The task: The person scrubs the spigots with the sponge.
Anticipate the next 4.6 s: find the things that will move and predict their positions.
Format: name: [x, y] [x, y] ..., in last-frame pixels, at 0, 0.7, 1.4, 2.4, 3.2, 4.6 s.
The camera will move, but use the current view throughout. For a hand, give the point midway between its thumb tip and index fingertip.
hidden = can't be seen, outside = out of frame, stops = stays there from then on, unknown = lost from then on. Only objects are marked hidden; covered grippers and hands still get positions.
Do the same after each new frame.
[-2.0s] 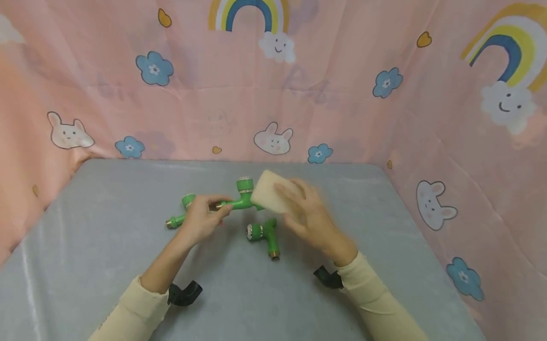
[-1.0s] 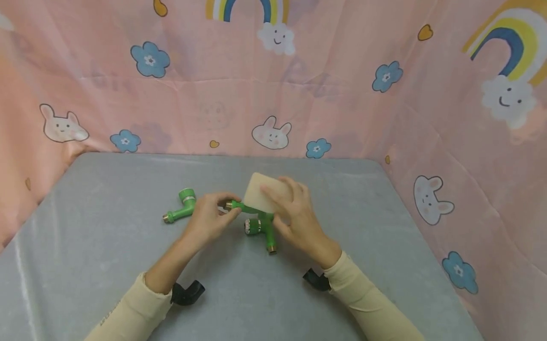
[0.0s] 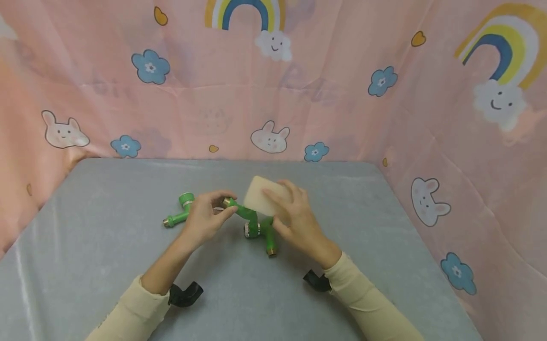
beige sponge: [266, 196] [264, 193] [272, 187] [260, 193] [256, 204] [266, 199]
green spigot: [244, 211] [242, 208] [237, 202] [241, 210] [227, 209] [235, 205]
left hand: [245, 203] [242, 200] [236, 191] stops
right hand: [278, 202] [280, 198] [286, 192] [275, 201] [270, 208] [278, 201]

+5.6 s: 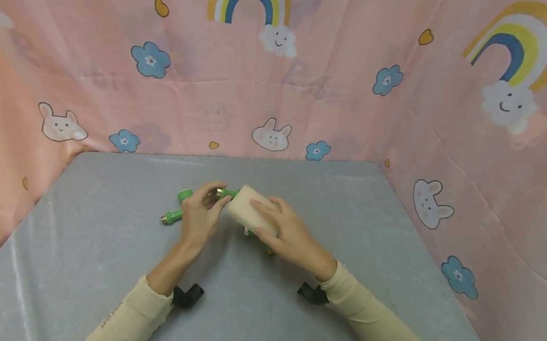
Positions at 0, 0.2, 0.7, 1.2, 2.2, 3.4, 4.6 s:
beige sponge: [251, 210] [252, 209] [264, 202] [259, 198] [272, 194] [282, 184] [259, 198]
green spigot: [230, 194] [230, 193] [233, 194] [236, 202] [237, 198] [235, 197] [242, 218]
left hand: [237, 192] [235, 191] [228, 185] [237, 190] [229, 187] [228, 185] [247, 191]
right hand: [262, 213] [263, 213] [275, 206] [274, 202] [284, 200] [293, 192] [275, 202]

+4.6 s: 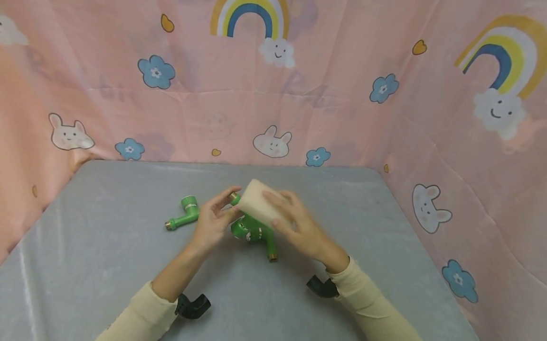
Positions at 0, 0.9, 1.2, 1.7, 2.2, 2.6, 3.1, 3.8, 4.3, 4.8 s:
beige sponge: [261, 203] [269, 217] [266, 200] [265, 198] [257, 206] [267, 197] [264, 197] [269, 197] [276, 192] [276, 198]
green spigot: [244, 223] [239, 213] [244, 220] [247, 226] [252, 236] [249, 225] [245, 223] [241, 219] [240, 216] [243, 212]
left hand: [248, 196] [241, 195] [248, 201] [256, 204] [263, 210] [257, 211] [253, 210] [254, 213] [250, 208] [252, 209]
right hand: [275, 207] [282, 217] [281, 205] [278, 205] [272, 210] [279, 204] [277, 204] [281, 205] [287, 199] [288, 200]

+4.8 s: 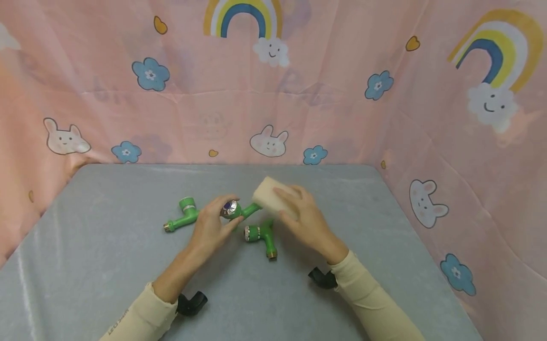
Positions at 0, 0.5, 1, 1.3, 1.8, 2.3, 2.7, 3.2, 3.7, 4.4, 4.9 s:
beige sponge: [273, 197] [263, 204] [277, 195] [267, 204] [267, 194] [274, 192] [264, 195] [271, 188] [261, 197] [277, 189] [276, 189]
green spigot: [240, 212] [234, 209] [234, 204] [236, 203] [231, 209] [230, 214] [231, 214] [230, 212] [234, 217] [231, 212] [226, 217]
left hand: [250, 208] [245, 208] [239, 204] [240, 202] [241, 199] [238, 199] [241, 202] [241, 203] [244, 202] [238, 200] [231, 209]

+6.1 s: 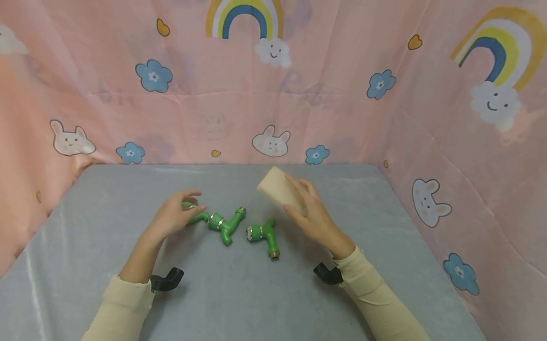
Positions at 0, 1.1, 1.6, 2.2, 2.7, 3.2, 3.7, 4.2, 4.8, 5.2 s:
beige sponge: [279, 189] [281, 189] [278, 190] [264, 197] [256, 207] [263, 200] [272, 190] [267, 199] [264, 197] [278, 191]
green spigot: [193, 215] [197, 200] [212, 195] [237, 208] [234, 216] [249, 218] [251, 217] [249, 219] [249, 215] [248, 210]
left hand: [212, 199] [196, 209] [208, 197] [233, 206] [244, 213] [247, 216] [247, 215] [250, 216] [250, 213] [248, 209]
right hand: [293, 190] [295, 189] [292, 191] [278, 203] [267, 215] [275, 207] [283, 198] [278, 206] [280, 200] [292, 192]

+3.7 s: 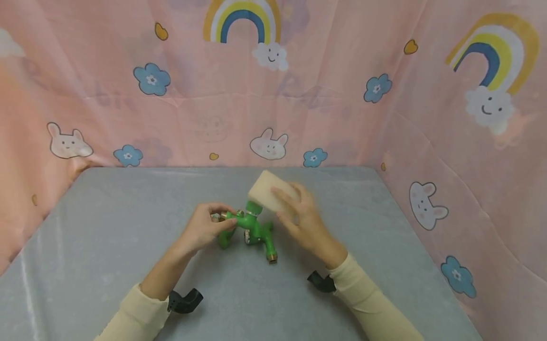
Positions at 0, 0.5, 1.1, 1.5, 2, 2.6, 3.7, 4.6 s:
beige sponge: [270, 192] [264, 202] [261, 200] [276, 194] [267, 197] [266, 197] [264, 205] [268, 200]
green spigot: [249, 220] [247, 222] [247, 218] [245, 212] [245, 215] [241, 215] [238, 217] [237, 217]
left hand: [245, 218] [248, 219] [248, 215] [245, 212] [245, 211] [243, 208] [245, 210] [243, 206]

